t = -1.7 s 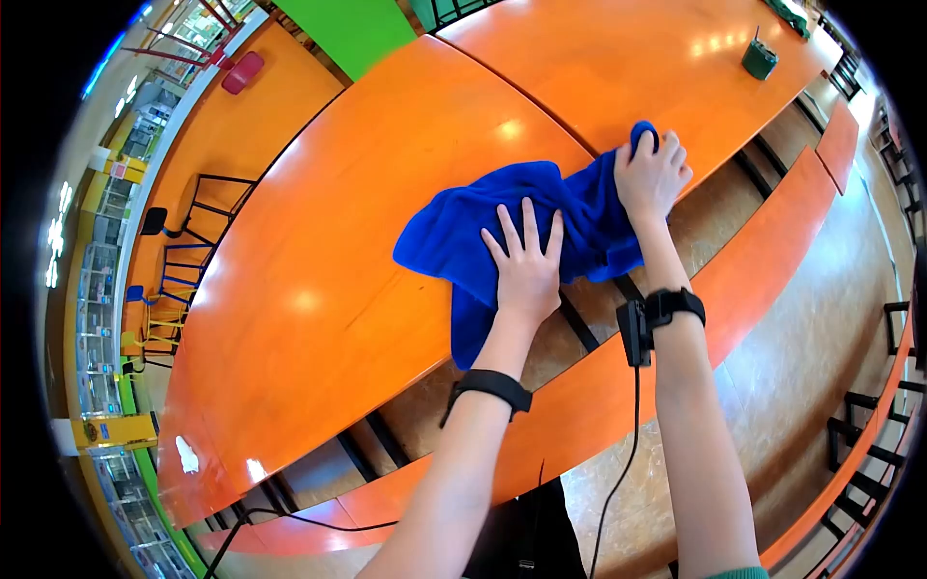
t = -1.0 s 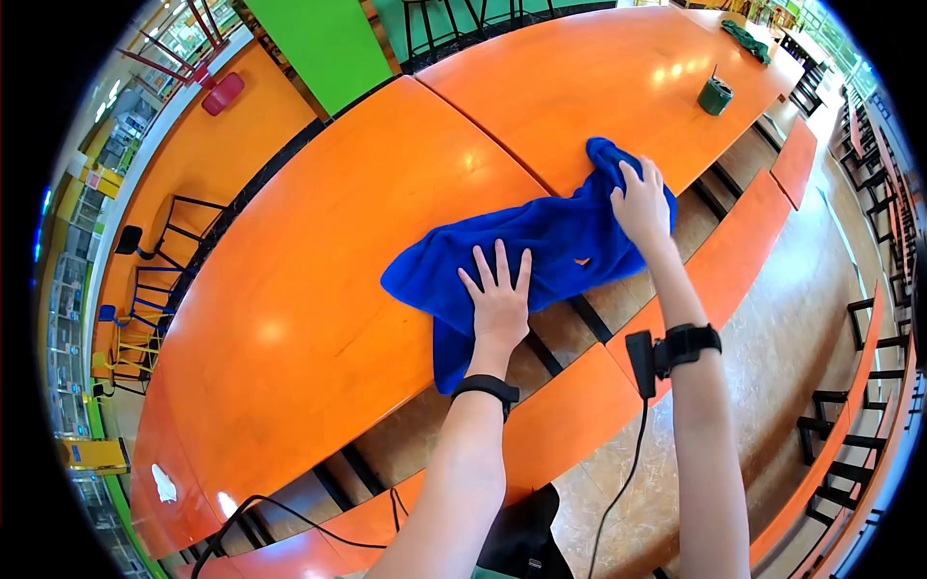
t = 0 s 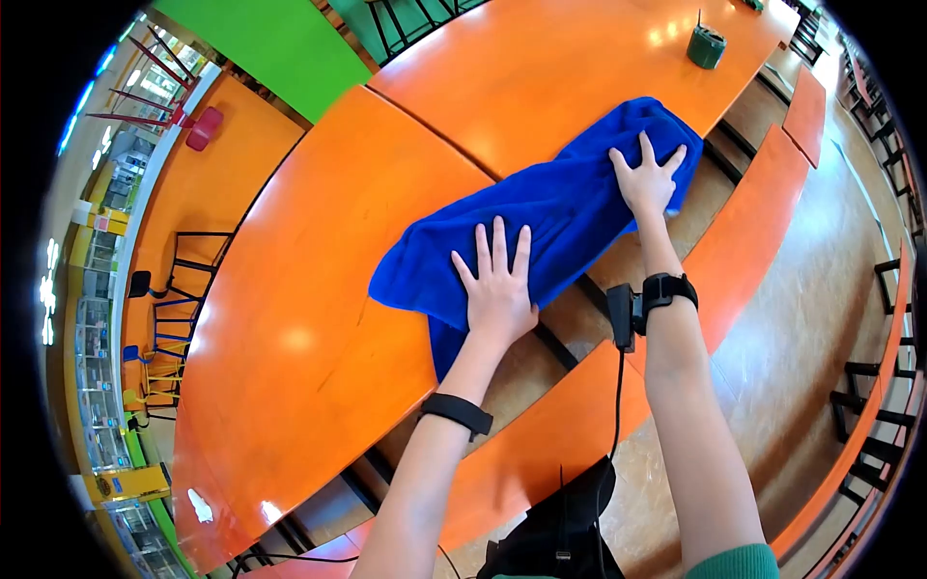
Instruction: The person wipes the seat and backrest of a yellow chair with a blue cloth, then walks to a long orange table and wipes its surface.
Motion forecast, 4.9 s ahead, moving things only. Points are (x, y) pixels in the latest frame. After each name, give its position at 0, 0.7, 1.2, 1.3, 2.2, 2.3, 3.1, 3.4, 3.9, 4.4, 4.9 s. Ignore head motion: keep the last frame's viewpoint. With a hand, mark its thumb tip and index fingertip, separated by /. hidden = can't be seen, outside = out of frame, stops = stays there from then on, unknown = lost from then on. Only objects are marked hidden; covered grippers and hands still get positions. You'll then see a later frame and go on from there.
blue cloth: (536, 224) (621, 145) (646, 129) (663, 112) (725, 67) (724, 62) (734, 55) (750, 49) (768, 45) stops
left hand: (533, 303)/(527, 227) (639, 206)/(639, 137) unknown
right hand: (614, 150)/(645, 133) (699, 101)/(728, 112) (727, 79)/(743, 83) (729, 75)/(745, 79) (732, 40)/(742, 37) (728, 35)/(736, 31) (730, 32)/(723, 19) (747, 33)/(739, 21) (767, 33)/(759, 23) (767, 33)/(759, 22) (773, 37)/(771, 29)

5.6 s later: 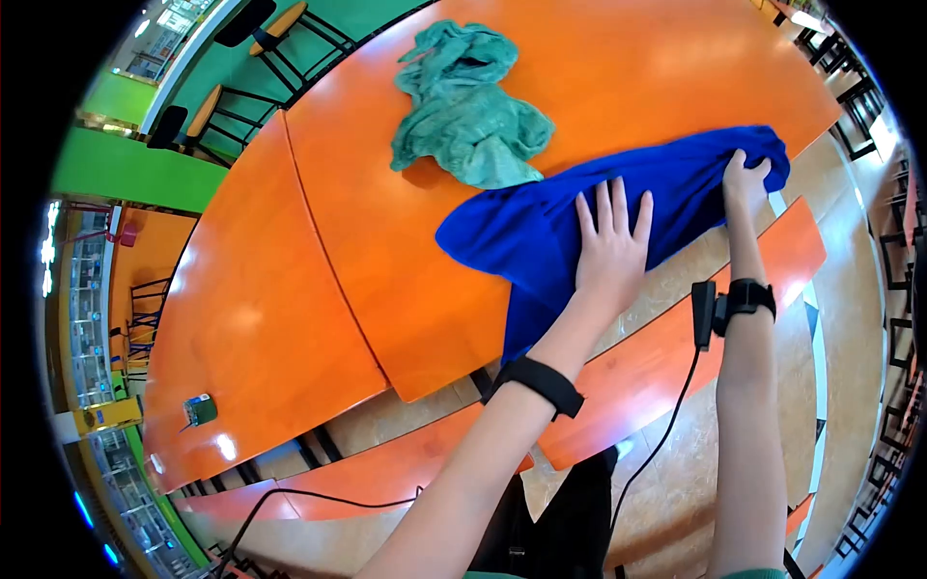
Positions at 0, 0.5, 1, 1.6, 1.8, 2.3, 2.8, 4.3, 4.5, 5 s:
blue cloth: (601, 210) (704, 165) (738, 146) (749, 138) (753, 132) (768, 112) (775, 106) (788, 96) (778, 90) (775, 75)
left hand: (632, 251)/(645, 190) (709, 220)/(722, 149) (744, 191)/(756, 131) (759, 181)/(766, 119) (772, 171)/(774, 110) (795, 146)/(791, 93) (813, 125)/(794, 89) (797, 91)/(781, 68) (789, 78)/(773, 58) (787, 67)/(772, 53)
right hand: (739, 147)/(769, 159) (776, 123)/(799, 139) (793, 110)/(810, 122) (794, 104)/(808, 109) (798, 99)/(811, 104) (812, 91)/(823, 98) (814, 88)/(825, 94) (770, 43)/(766, 28) (753, 27)/(747, 11) (738, 14)/outside

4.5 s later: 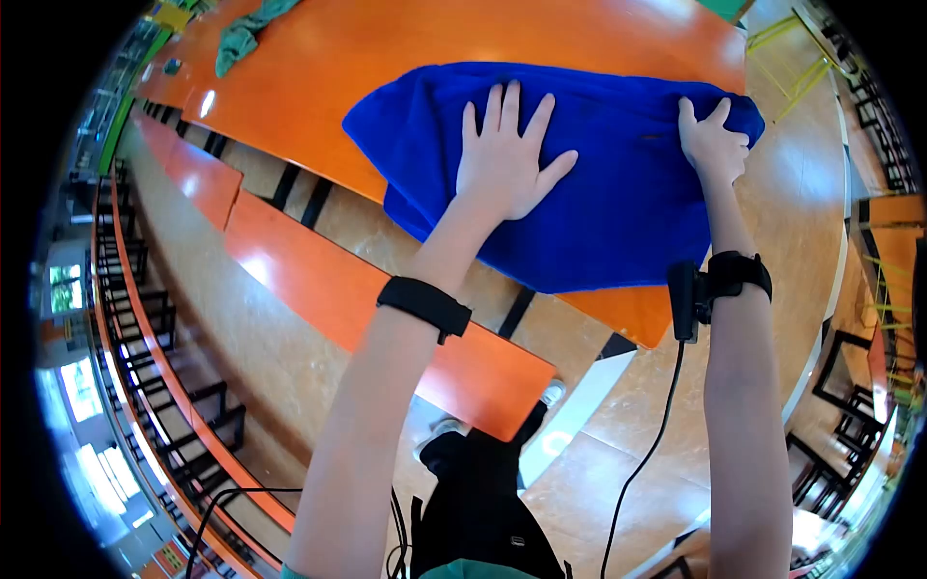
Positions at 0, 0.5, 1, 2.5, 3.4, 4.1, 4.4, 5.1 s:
blue cloth: (562, 171) (579, 148) (612, 130) (613, 98) (610, 70) (588, 76) (589, 80) (574, 27)
left hand: (570, 152)/(547, 90) (590, 136)/(550, 78) unknown
right hand: (682, 100)/(729, 102) (672, 68)/(716, 62) (671, 43)/(699, 29) outside outside outside outside outside

